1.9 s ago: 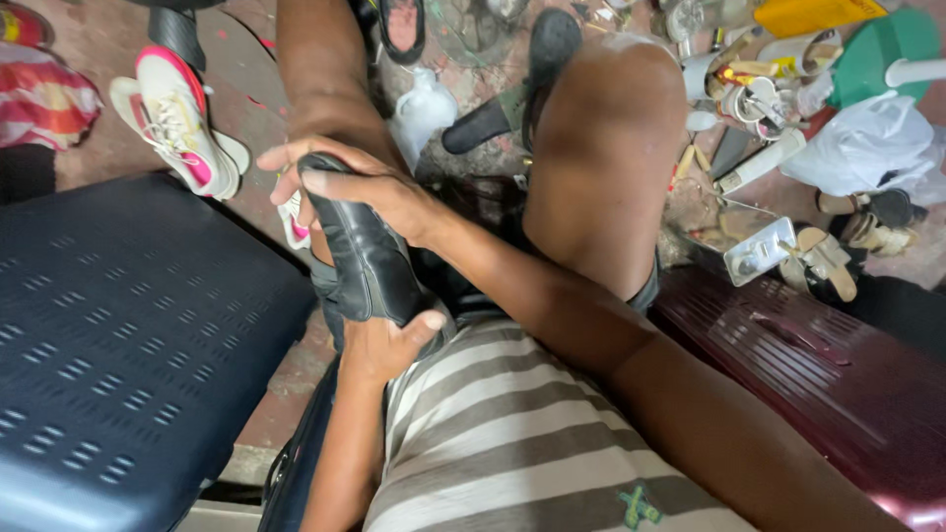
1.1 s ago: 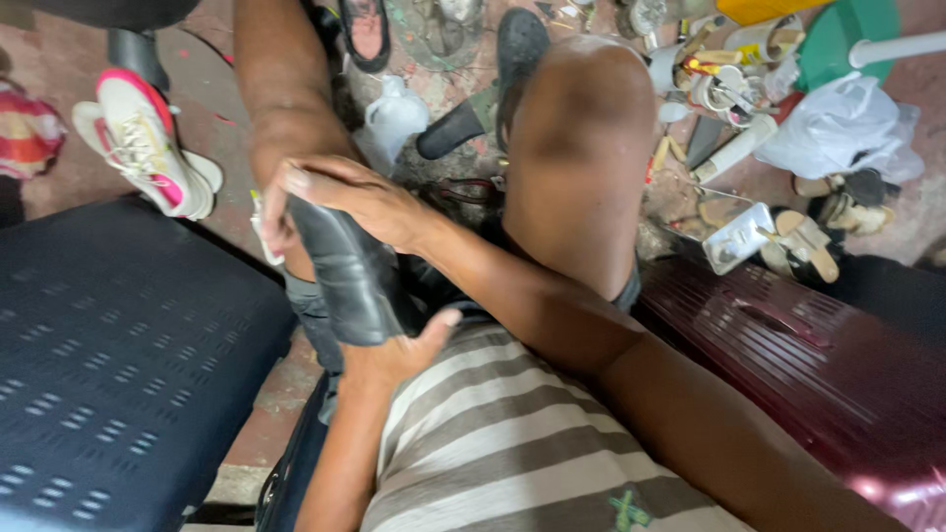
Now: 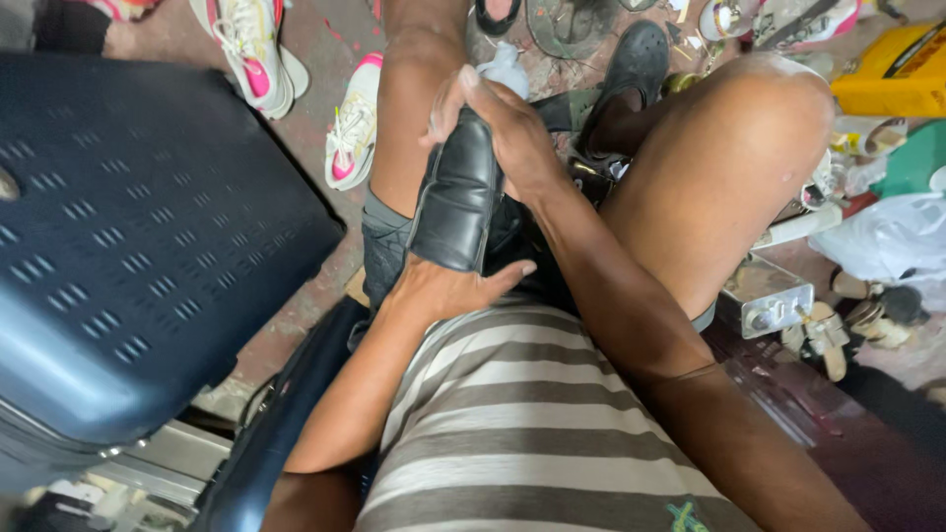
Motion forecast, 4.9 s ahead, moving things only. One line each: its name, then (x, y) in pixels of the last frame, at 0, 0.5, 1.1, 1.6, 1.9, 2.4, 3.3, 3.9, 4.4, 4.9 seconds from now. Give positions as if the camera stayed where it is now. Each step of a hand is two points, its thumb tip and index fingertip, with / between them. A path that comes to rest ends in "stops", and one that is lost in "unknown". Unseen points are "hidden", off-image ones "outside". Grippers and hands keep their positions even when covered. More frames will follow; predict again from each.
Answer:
black leather loafer with white label inside: (457, 199) (458, 210) (456, 190) (459, 191) (458, 183) (454, 188) (457, 182) (452, 184) (456, 182) (464, 180)
left hand: (529, 271)/(495, 176) (521, 276)/(489, 168) (525, 261)/(488, 162) (528, 253)/(491, 162) (522, 246)/(486, 158) (533, 245)/(485, 162) (515, 242)/(490, 169) (534, 248)/(488, 171) (536, 264)/(485, 176) (531, 275)/(474, 196)
right hand: (476, 69)/(453, 124) (473, 86)/(454, 137) (476, 77)/(441, 113) (501, 53)/(433, 103) (502, 53)/(444, 94) (471, 69)/(422, 107) (507, 53)/(428, 93) (492, 58)/(413, 84) (502, 55)/(417, 82) (514, 50)/(431, 70)

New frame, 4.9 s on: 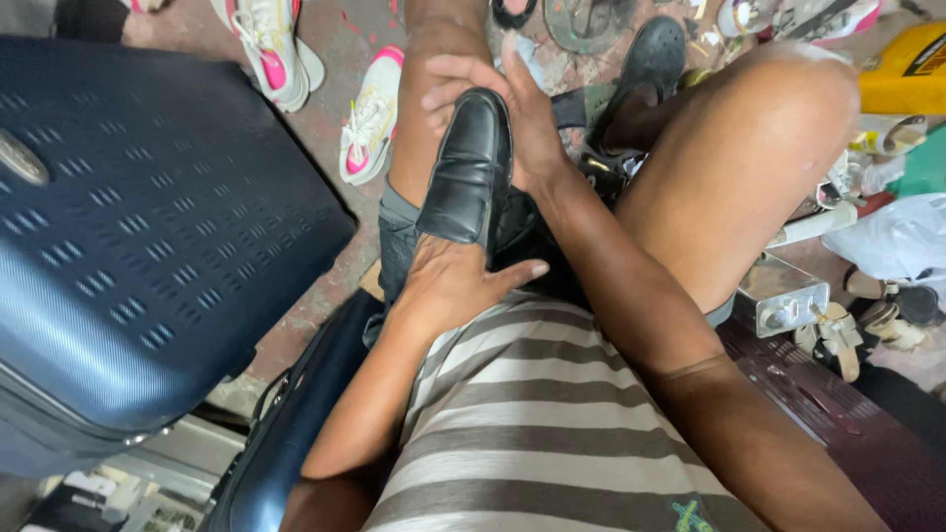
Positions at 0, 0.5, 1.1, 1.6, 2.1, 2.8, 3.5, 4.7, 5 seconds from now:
black leather loafer with white label inside: (469, 177) (489, 203) (369, 49) outside (897, 88) (857, 157) (795, 172) hidden hidden
left hand: (540, 270)/(479, 193) (426, 237)/(441, 173) (351, 101)/(385, 72) (342, 71)/(351, 45) (360, 56)/(367, 35) (360, 44)/(371, 47) (359, 56)/(357, 27) (328, 44)/(331, 24) (439, 61)/(434, 44)
right hand: (513, 43)/(430, 68) (557, 36)/(444, 61) (451, 131)/(450, 78) (535, 69)/(552, 1) (858, 142)/(854, 97) (778, 188)/(825, 172) (764, 199)/(746, 184) outside (754, 159)/(734, 148)

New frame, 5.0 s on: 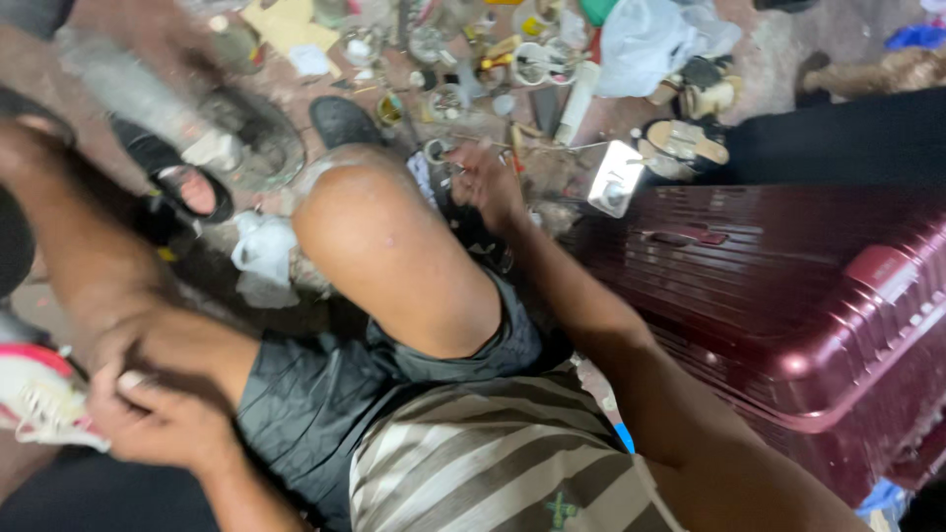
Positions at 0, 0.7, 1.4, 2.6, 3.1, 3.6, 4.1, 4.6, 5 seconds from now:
dark insole with green patch: (333, 222) (333, 222) (333, 222) (333, 222) (341, 232) (326, 225) (262, 296) (234, 269) (211, 306)
small jar of yellow glue: (389, 109) (389, 109) (389, 109) (389, 109) (389, 109) (406, 136) (335, 123) (186, 252) (158, 277)
teal-handled glue brush: (402, 133) (402, 133) (402, 133) (402, 133) (391, 126) (375, 116) (349, 100) (87, 254) (76, 201)
left hand: (125, 378)/(128, 352) (149, 196)/(151, 183) (306, 229)/(297, 219) (341, 248)/(318, 228) (341, 253)/(307, 234) (319, 243)/(306, 231) (271, 272)/(250, 238) (276, 251)/(168, 211) (219, 268)/(113, 237)
right hand: (494, 139)/(477, 140) (324, 255)/(327, 211) (342, 238)/(351, 199) (408, 179)/(407, 149) (389, 146)/(420, 104) (406, 150)/(412, 116) (367, 150)/(343, 72) (223, 271)/(70, 220) (122, 277)/(59, 166)

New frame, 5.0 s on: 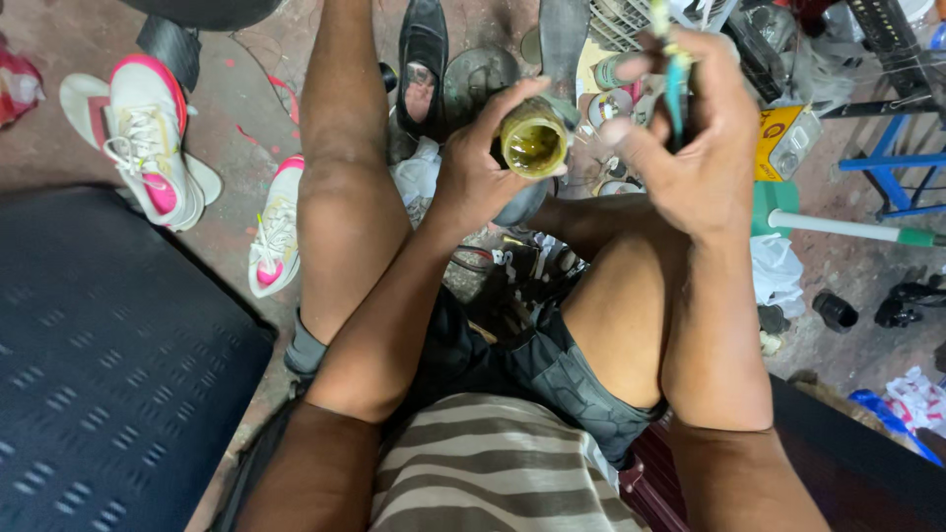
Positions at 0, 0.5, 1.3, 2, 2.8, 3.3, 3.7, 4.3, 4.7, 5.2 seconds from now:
black leather loafer with pink interior: (421, 66) (421, 66) (421, 66) (406, 42) (225, 251) (197, 342) (283, 255) (255, 356) (196, 393) (157, 406)
dark insole with green patch: (525, 192) (504, 169) (452, 153) (425, 234) outside outside outside (291, 425) (181, 475) (181, 475)
small jar of yellow glue: (534, 142) (547, 94) (576, 52) (648, 68) (490, 242) (417, 290) (403, 304) (380, 326) stops
teal-handled glue brush: (673, 74) (605, 72) (635, 48) (654, 56) (508, 172) (412, 241) (425, 239) (380, 330) (335, 388) (417, 310)
left hand: (559, 171)/(532, 85) (546, 139)/(509, 52) (456, 116)/(429, 97) (428, 111)/(406, 100) (315, 320)/(287, 299) (318, 404)/(291, 396) (395, 402)/(370, 395) (140, 386)/(207, 285) (67, 445)/(151, 328) (16, 460)/(135, 351)
right hand: (586, 136)/(651, 31) (565, 130)/(601, 37) (586, 96)/(640, 13) (582, 123)/outside (493, 241)/(513, 154) (415, 283)/(421, 211) (379, 303)/(410, 252) (375, 391)/(380, 346) (374, 403)/(351, 401) (440, 313)/(446, 291)

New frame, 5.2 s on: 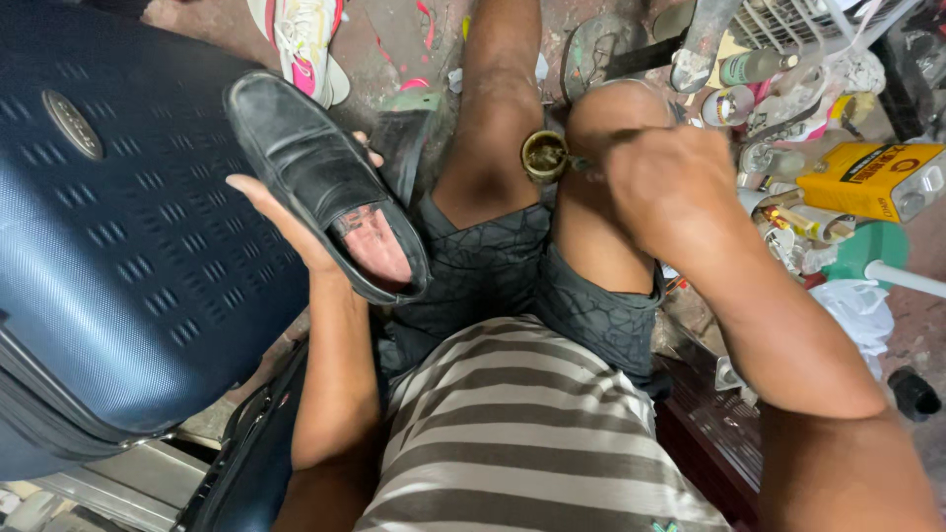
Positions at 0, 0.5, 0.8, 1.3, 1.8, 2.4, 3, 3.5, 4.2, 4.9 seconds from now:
black leather loafer with pink interior: (328, 186) (330, 207) (326, 190) (381, 162) (404, 162) (429, 156) (438, 165) (415, 178) (420, 176) (412, 182)
teal-handled glue brush: (578, 163) (561, 153) (598, 156) (583, 240) (431, 184) (456, 188) (478, 190) (619, 158) (564, 122) (597, 126)
left hand: (225, 178)/(331, 133) (238, 185)/(321, 124) (245, 174)/(310, 122) (290, 140)/(371, 113) (323, 146)/(383, 94) (366, 142)/(425, 106) (363, 137)/(431, 101) (351, 148)/(425, 138) (353, 154)/(418, 139) (352, 159)/(410, 138)
right hand: (588, 181)/(596, 168) (599, 136)/(568, 142) (643, 153)/(621, 146) (624, 265)/(615, 226) (473, 236)/(445, 183) (453, 206)/(458, 193) (519, 236)/(489, 196) (661, 191)/(656, 161) (587, 108)/(596, 93) (631, 109)/(623, 121)

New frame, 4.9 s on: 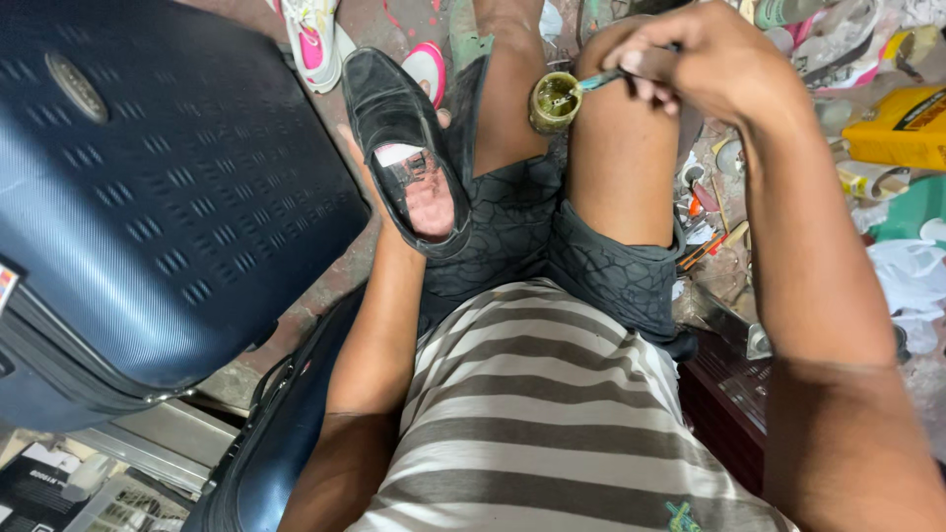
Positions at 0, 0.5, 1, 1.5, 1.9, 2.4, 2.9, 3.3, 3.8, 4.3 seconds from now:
black leather loafer with pink interior: (405, 151) (408, 139) (416, 129) (414, 130) (414, 129) (416, 117) (423, 123) (419, 131) (415, 131) (422, 130)
teal-handled glue brush: (594, 81) (718, 82) (477, 156) (427, 145) (433, 137) (448, 136) (463, 135) (458, 165) (455, 169) (474, 208)
left hand: (342, 128)/(400, 103) (342, 111)/(397, 91) (342, 103)/(424, 85) (338, 109)/(409, 81) (345, 105)/(431, 88) (357, 98)/(428, 108) (353, 97)/(434, 88) (352, 102)/(430, 88) (348, 107)/(420, 85) (349, 102)/(416, 79)
right hand: (630, 60)/(622, 75) (798, 117)/(758, 76) (548, 206)/(523, 169) (473, 167)/(441, 138) (436, 172)/(454, 152) (439, 152)/(443, 147) (495, 182)/(463, 132) (517, 213)/(484, 171) (521, 229)/(480, 172) (537, 259)/(493, 215)

